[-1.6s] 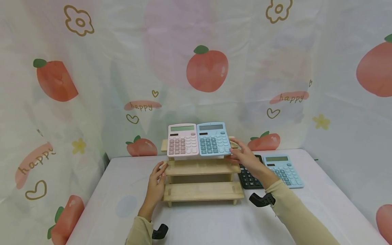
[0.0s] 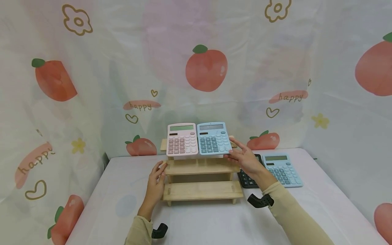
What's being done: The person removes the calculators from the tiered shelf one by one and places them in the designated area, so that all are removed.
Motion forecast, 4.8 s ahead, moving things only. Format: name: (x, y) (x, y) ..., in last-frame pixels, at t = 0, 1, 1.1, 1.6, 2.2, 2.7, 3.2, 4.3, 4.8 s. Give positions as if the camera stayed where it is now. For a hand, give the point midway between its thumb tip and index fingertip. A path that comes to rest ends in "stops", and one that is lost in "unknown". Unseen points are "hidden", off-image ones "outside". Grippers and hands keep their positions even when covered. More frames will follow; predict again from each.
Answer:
light blue calculator: (214, 138) (217, 141) (218, 142) (222, 147) (229, 152) (237, 157) (247, 165) (264, 182) (265, 193)
right hand: (236, 144) (241, 147) (241, 147) (247, 152) (254, 158) (262, 164) (272, 172) (291, 189) (293, 200)

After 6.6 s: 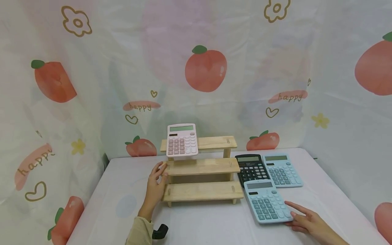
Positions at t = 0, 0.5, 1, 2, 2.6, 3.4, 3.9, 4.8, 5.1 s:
right hand: (294, 206) (297, 207) (298, 203) (279, 183) (265, 171) (245, 162) (234, 157) (217, 149) (211, 149)

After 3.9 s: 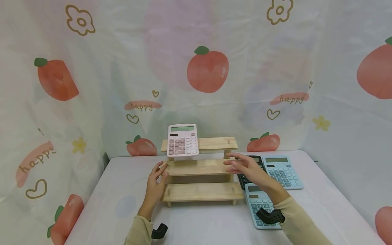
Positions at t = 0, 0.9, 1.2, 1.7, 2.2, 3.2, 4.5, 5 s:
pink calculator: (183, 140) (183, 140) (183, 140) (183, 140) (183, 140) (185, 142) (191, 146) (193, 146)
right hand: (235, 158) (217, 150) (212, 149) (206, 147) (204, 146) (206, 147) (214, 152) (216, 152)

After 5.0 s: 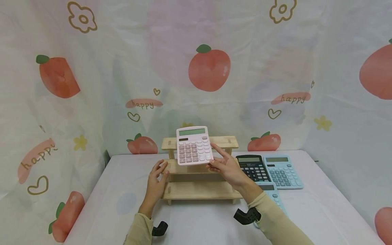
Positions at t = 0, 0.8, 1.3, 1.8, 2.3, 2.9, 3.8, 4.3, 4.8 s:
pink calculator: (194, 145) (202, 148) (208, 152) (214, 155) (221, 158) (230, 162) (252, 172) (263, 178) (274, 184)
right hand: (217, 151) (225, 154) (231, 158) (238, 162) (245, 165) (255, 169) (276, 179) (290, 184) (302, 194)

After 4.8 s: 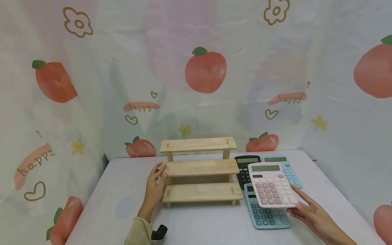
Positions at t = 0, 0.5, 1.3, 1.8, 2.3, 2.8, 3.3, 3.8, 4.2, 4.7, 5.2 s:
pink calculator: (273, 184) (286, 190) (301, 198) (302, 199) (302, 201) stops
right hand: (300, 193) (313, 200) (328, 203) (331, 209) (330, 210) (330, 206) (331, 206) (335, 205) (336, 208) (336, 205) (328, 198)

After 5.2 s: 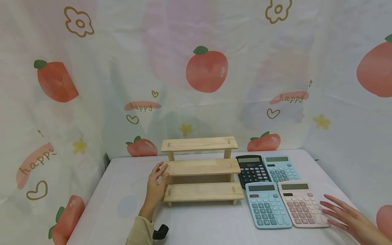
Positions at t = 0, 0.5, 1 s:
right hand: (330, 199) (315, 191) (300, 181)

